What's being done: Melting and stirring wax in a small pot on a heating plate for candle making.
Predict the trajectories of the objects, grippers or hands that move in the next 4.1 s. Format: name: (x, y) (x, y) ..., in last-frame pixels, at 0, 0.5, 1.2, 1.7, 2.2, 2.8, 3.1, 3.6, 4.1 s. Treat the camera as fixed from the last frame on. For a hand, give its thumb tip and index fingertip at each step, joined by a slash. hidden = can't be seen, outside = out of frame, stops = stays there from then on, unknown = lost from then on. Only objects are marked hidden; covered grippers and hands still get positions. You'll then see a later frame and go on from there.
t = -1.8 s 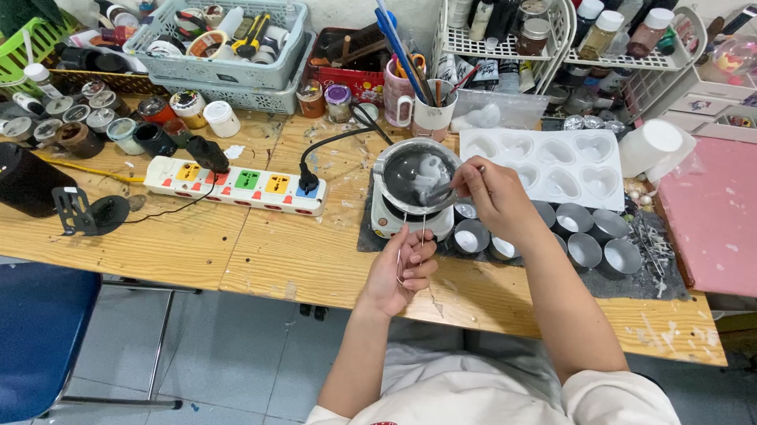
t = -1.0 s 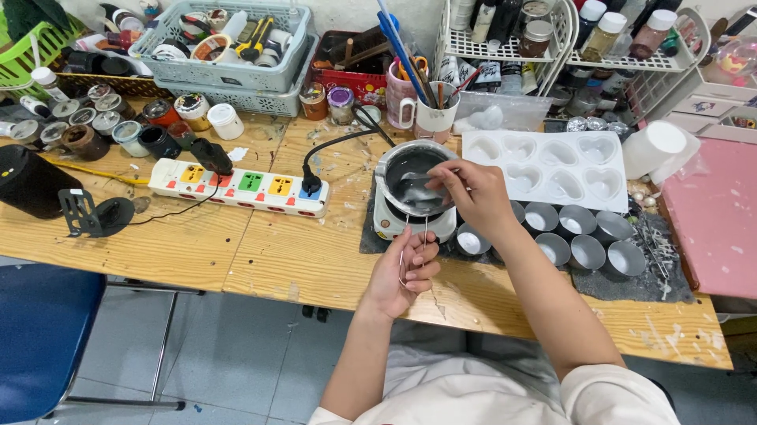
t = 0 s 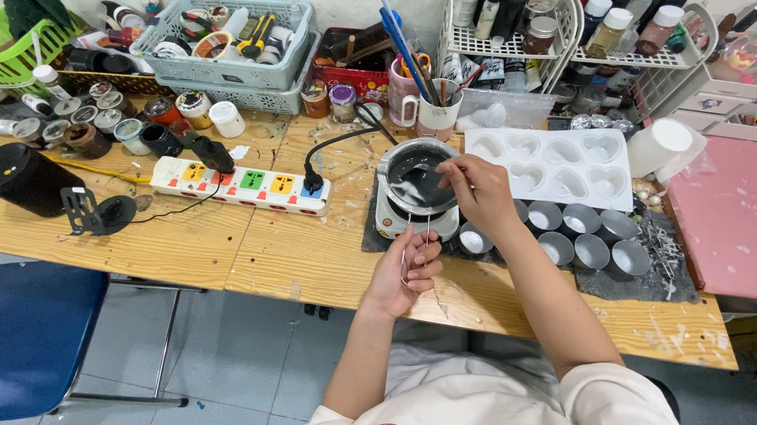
metal spoon: (438, 172) (448, 182) (459, 180) (435, 167) (452, 179) (433, 184) (451, 172) (434, 183) (440, 167)
right hand: (449, 165)/(443, 169) (462, 180)/(459, 187) (487, 177)/(484, 189) (447, 168)/(443, 170) (470, 172)/(469, 182) (447, 177)/(445, 186) (468, 168)/(467, 175) (450, 174)/(445, 184) (456, 165)/(451, 170)

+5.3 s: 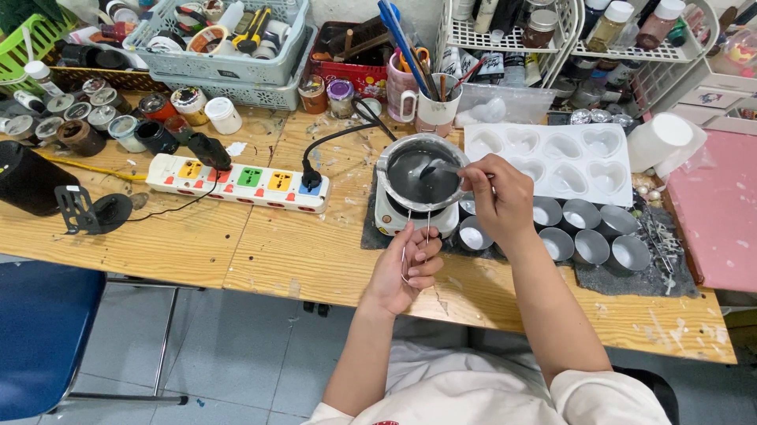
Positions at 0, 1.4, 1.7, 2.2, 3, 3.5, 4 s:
right hand: (471, 166)/(466, 174) (472, 176)/(465, 186) (476, 173)/(475, 180) (453, 173)/(452, 177) (440, 171)/(439, 172) (476, 174)/(465, 183) (475, 166)/(471, 173)

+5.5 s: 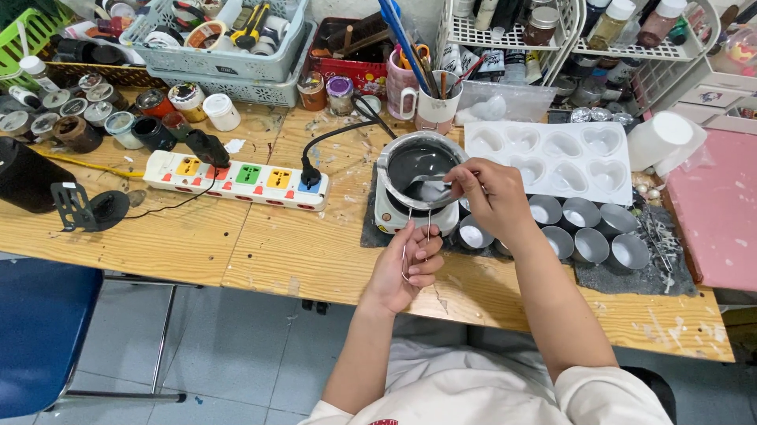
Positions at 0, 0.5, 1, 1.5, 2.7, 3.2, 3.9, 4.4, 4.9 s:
metal spoon: (435, 178) (452, 166) (437, 162) (443, 175) (463, 168) (442, 177) (459, 185) (469, 160) (459, 185)
right hand: (459, 169)/(452, 178) (472, 157)/(467, 166) (451, 170)/(448, 170) (461, 171)/(459, 178) (492, 164)/(477, 168) (461, 175)/(454, 180) (489, 162)/(471, 178) (509, 161)/(497, 166) (485, 163)/(471, 179)

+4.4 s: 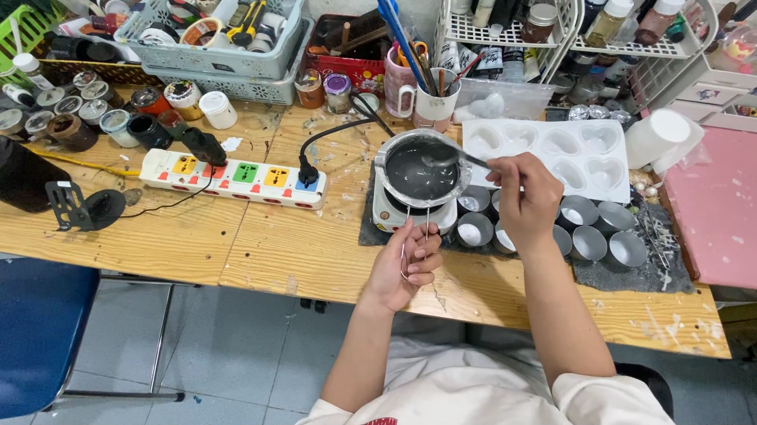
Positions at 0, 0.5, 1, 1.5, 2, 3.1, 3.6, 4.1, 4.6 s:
metal spoon: (467, 157) (457, 183) (462, 155) (469, 171) (454, 179) (468, 153) (464, 171) (471, 172) (467, 176)
right hand: (507, 158)/(495, 164) (483, 160)/(469, 177) (485, 160)/(481, 162) (499, 150)/(481, 167) (488, 166)/(474, 178) (507, 153)/(495, 157) (490, 147)/(475, 167) (510, 156)/(488, 168) (506, 172)/(487, 180)

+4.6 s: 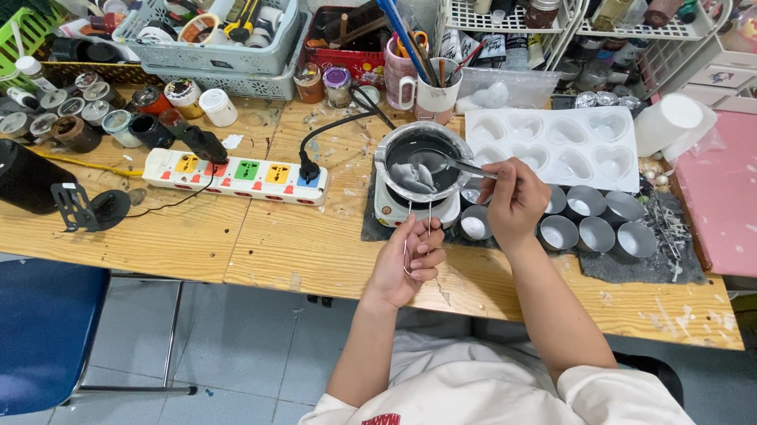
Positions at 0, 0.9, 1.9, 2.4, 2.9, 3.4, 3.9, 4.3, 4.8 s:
metal spoon: (466, 168) (455, 174) (459, 145) (465, 166) (468, 165) (457, 175) (447, 172) (457, 178) (464, 150)
right hand: (506, 162)/(488, 171) (480, 179)/(481, 184) (479, 156)/(479, 159) (495, 142)/(476, 163) (505, 144)/(484, 159) (491, 168)/(477, 177) (470, 170)/(464, 178) (479, 153)/(469, 174) (511, 133)/(492, 147)

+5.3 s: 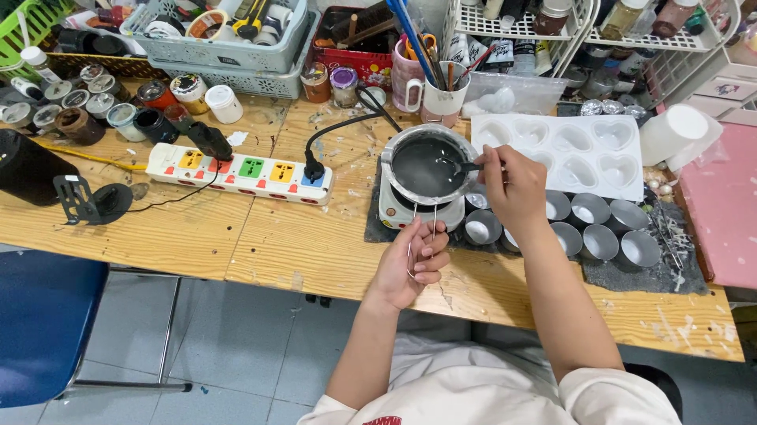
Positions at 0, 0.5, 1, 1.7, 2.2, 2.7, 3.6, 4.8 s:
metal spoon: (471, 166) (470, 166) (452, 160) (447, 134) (470, 148) (470, 163) (455, 165) (408, 155)
left hand: (418, 216)/(439, 232) (417, 217)/(438, 231) (417, 217)/(438, 232) (411, 216)/(420, 235) (410, 216)/(419, 235) (413, 216)/(425, 234) (424, 221)/(447, 236) (415, 217)/(428, 237)
right hand: (487, 149)/(482, 163) (507, 156)/(491, 166) (471, 173)/(473, 167) (491, 130)/(471, 127) (506, 141)/(501, 136) (475, 151)/(473, 163) (451, 109)/(467, 123) (406, 135)/(409, 135)

